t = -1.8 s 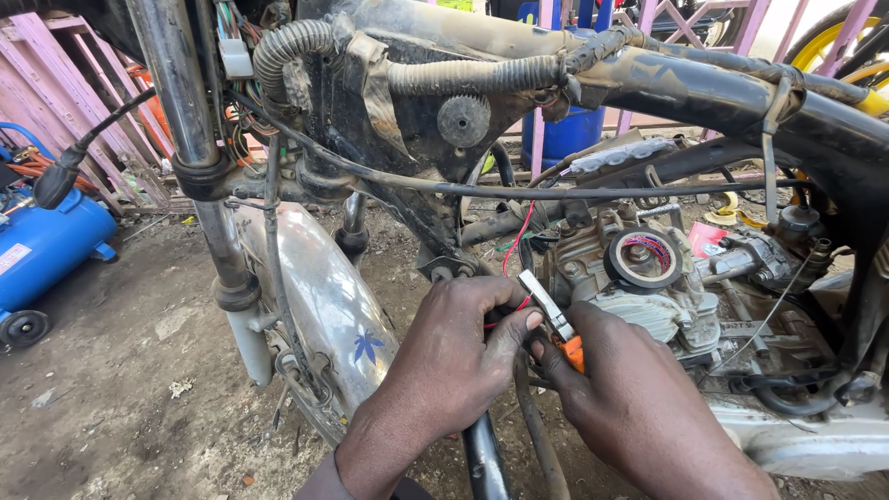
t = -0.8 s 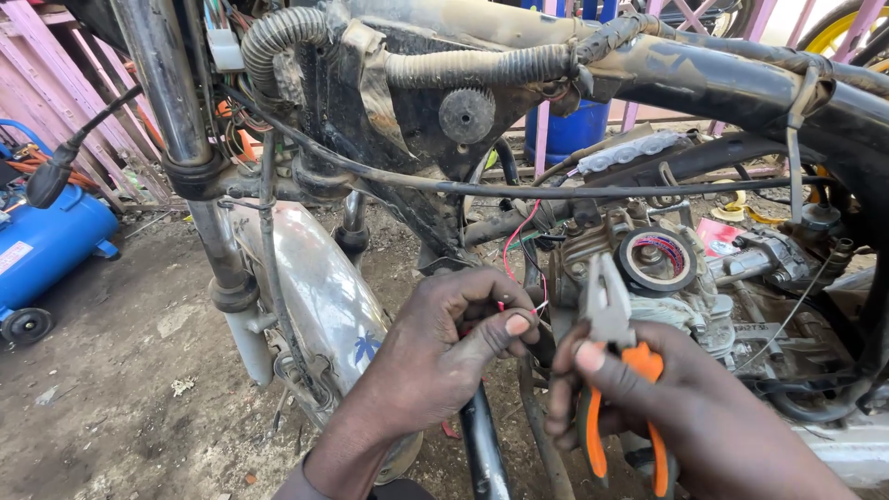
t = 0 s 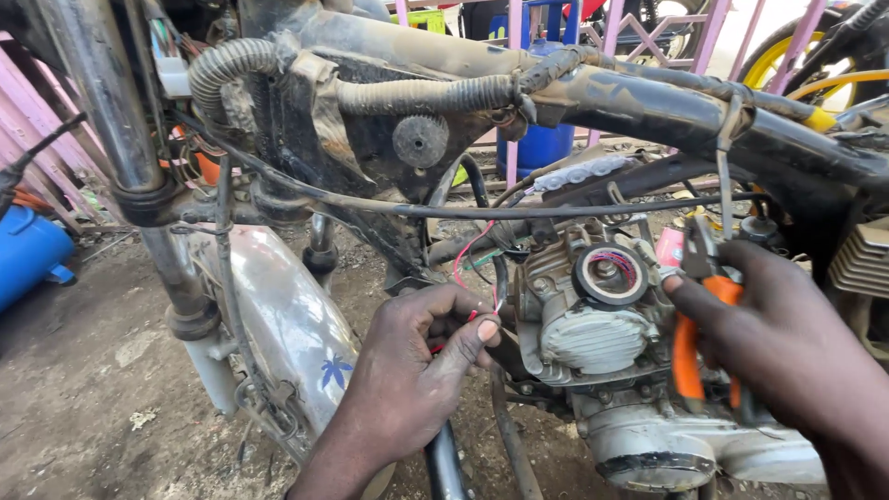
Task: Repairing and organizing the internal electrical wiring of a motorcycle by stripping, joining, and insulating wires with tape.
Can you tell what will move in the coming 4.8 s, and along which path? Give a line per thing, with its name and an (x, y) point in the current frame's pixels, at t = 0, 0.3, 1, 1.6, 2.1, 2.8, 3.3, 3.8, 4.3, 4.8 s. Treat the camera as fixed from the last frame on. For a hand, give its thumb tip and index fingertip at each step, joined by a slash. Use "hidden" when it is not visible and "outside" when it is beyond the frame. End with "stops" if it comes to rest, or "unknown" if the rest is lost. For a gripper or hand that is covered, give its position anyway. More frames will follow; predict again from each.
orange-handled pliers: (710, 317) (710, 242) (672, 281) stops
thin red wire: (475, 312) (474, 312) (470, 314) (467, 316) (455, 290) (472, 308) (462, 318) (440, 329) (456, 327) (455, 322)
left hand: (497, 322)/(495, 332) (499, 319)/(494, 332) (492, 323)/(492, 323) (454, 317)/(482, 303) (452, 300)/(472, 296) (472, 317)/(480, 316) (462, 327)/(466, 327) (458, 330)/(468, 335) (476, 346)/(468, 338) (464, 333)/(465, 328)
right hand: (671, 281)/(689, 302) (692, 254)/(720, 286) (657, 259)/(680, 227) (467, 323)/(482, 305) (460, 308)/(469, 304) (467, 327)/(473, 316) (461, 335)/(457, 333) (465, 338)/(429, 319) (476, 330)/(477, 336) (502, 323)/(478, 314)

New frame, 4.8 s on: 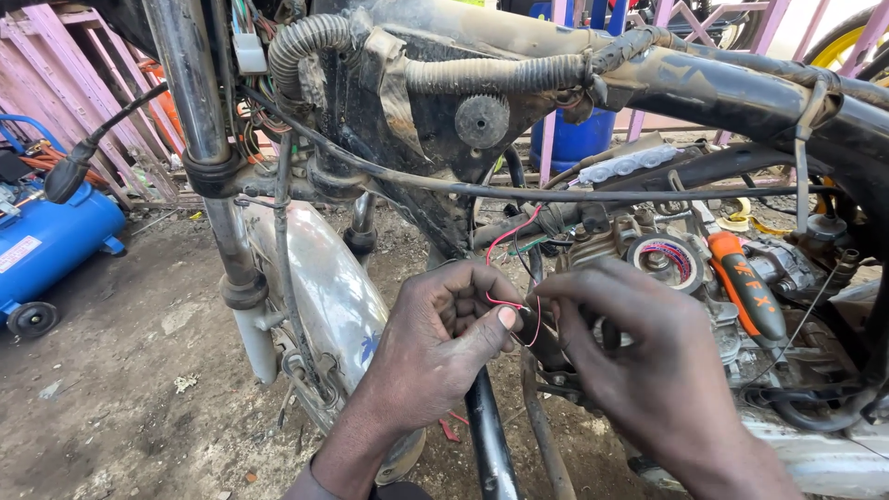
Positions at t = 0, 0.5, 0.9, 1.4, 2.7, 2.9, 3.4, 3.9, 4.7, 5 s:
thin red wire: (508, 304) (510, 302) (507, 297) (505, 299) (481, 281) (481, 262) (482, 250) (487, 253) (490, 257) (504, 251)
left hand: (516, 315)/(517, 311) (520, 312)/(524, 309) (516, 308)/(516, 306) (514, 308)/(516, 304) (493, 286)/(489, 283) (495, 277)/(459, 218) (479, 265)/(488, 260) (486, 266)/(496, 259) (483, 264)/(490, 266) (493, 257)/(493, 264)
right hand: (556, 307)/(533, 297) (527, 309)/(540, 323) (529, 316)/(533, 304) (529, 315)/(531, 319) (522, 298)/(542, 299) (538, 295)/(522, 283) (500, 274)/(511, 254) (498, 272)/(503, 257) (496, 268)/(489, 264) (510, 265)/(505, 275)

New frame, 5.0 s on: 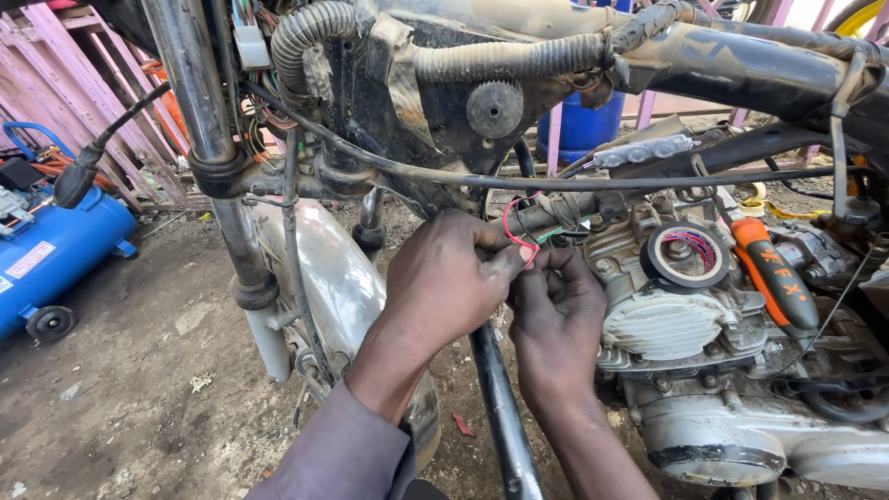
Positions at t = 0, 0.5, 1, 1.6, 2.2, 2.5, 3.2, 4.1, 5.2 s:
thin red wire: (525, 246) (521, 247) (523, 261) stops
right hand: (531, 260)/(526, 270) (522, 266)/(540, 279) (526, 266)/(520, 265) (529, 269)/(545, 275) (529, 264)/(525, 254) (537, 257)/(523, 259) (537, 254)/(518, 279) (541, 259)/(527, 258) (523, 263)/(516, 268)

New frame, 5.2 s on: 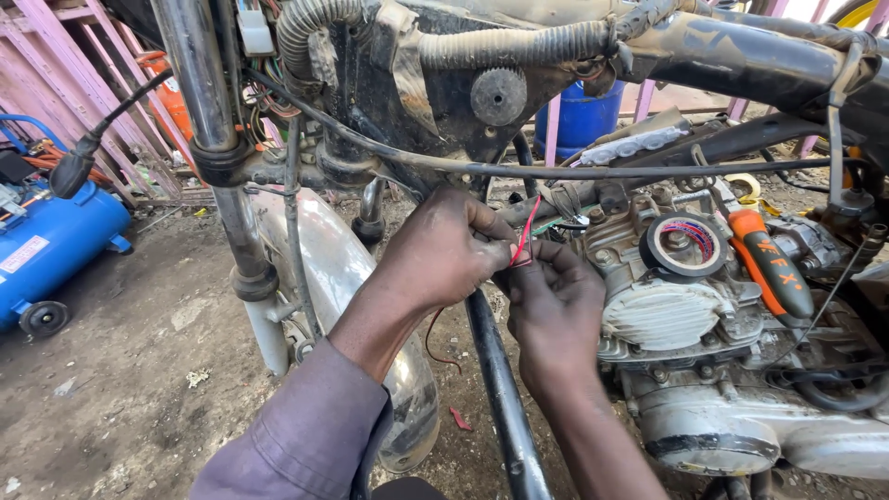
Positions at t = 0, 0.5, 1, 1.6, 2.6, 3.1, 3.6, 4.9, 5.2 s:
roll of black electrical tape: (683, 247) (683, 247) (683, 243) (574, 247) (529, 271) (555, 281) (521, 294) (539, 263) (544, 264)
thin red wire: (518, 253) (532, 256) (542, 254) (528, 250) (497, 223) (491, 237) stops
left hand: (509, 250)/(521, 238) (507, 260)/(509, 244) (516, 261)/(519, 242) (508, 256)/(517, 225) (513, 231)/(516, 243) (509, 249)/(510, 247) (512, 247)/(516, 260) (510, 244)/(519, 245) (508, 233)/(511, 246)
right hand: (522, 251)/(515, 256) (532, 273)/(531, 274) (656, 275)/(673, 234) (568, 279)/(586, 251) (541, 251)/(533, 231) (574, 271)/(565, 241) (535, 273)/(530, 282) (562, 270)/(538, 252) (572, 271)/(553, 249)

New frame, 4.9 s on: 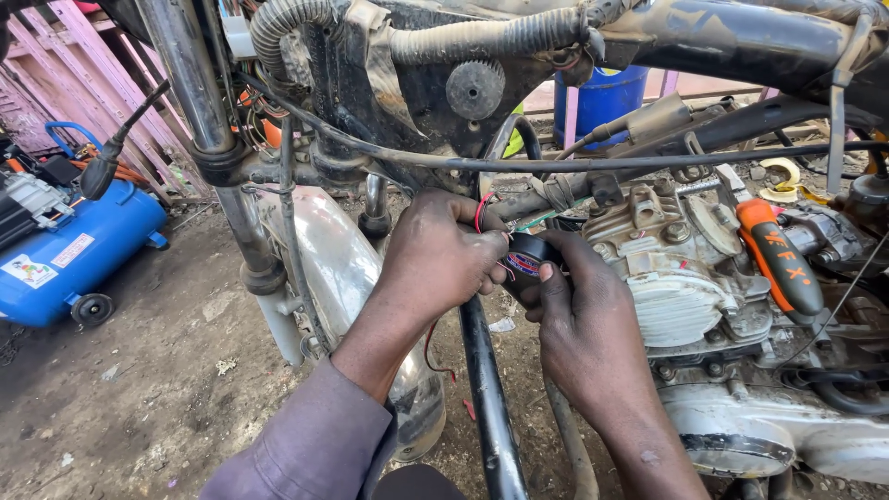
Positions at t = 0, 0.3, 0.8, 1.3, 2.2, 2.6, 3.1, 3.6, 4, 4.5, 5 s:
roll of black electrical tape: (528, 258) (532, 260) (533, 236) (523, 215) (517, 206) (518, 208) (514, 209) (512, 211) (517, 219) (588, 304) (564, 373)
thin red wire: (481, 228) (482, 229) (485, 241) (484, 242) (488, 237) (498, 228) (498, 239) (496, 244) (490, 242) stops
left hand: (495, 240)/(506, 240) (494, 228)/(498, 241) (498, 247)/(504, 239) (502, 246)/(507, 244) (505, 244)/(489, 201) (499, 238)/(509, 184) (500, 255)/(513, 214) (495, 257)/(511, 217) (490, 257)/(503, 224) (505, 260)/(521, 284) (528, 334)/(533, 343)
right hand: (550, 266)/(526, 247) (558, 266)/(541, 244) (548, 250)/(551, 215) (543, 231)/(562, 211) (536, 234)/(547, 194) (529, 227)/(537, 195) (532, 228)/(537, 207) (509, 249)/(508, 243) (510, 220)/(535, 214) (579, 322)/(612, 311) (566, 432)/(546, 289)

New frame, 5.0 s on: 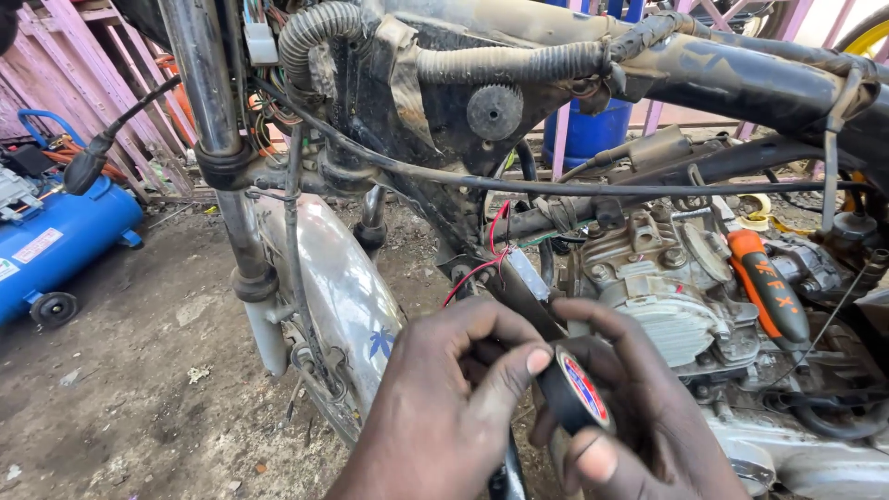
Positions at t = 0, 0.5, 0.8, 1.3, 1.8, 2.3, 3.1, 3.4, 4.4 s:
roll of black electrical tape: (575, 392) (583, 398) (558, 414) (565, 363) (613, 281) (597, 277) (602, 268) (603, 267) (635, 365)
left hand: (539, 352)/(542, 361) (562, 399)/(562, 419) (541, 431)/(535, 452) (491, 439)/(489, 440) (560, 260)/(575, 257) (551, 280)/(551, 277) (543, 270)/(548, 271) (549, 264)/(563, 262) (495, 243)/(509, 251)
right hand: (586, 450)/(554, 307) (609, 378)/(538, 403) (578, 391)/(519, 421) (580, 367)/(541, 345) (556, 314)/(606, 239) (558, 322)/(597, 254) (585, 316)/(619, 313) (587, 319)/(614, 312) (634, 436)/(663, 400)

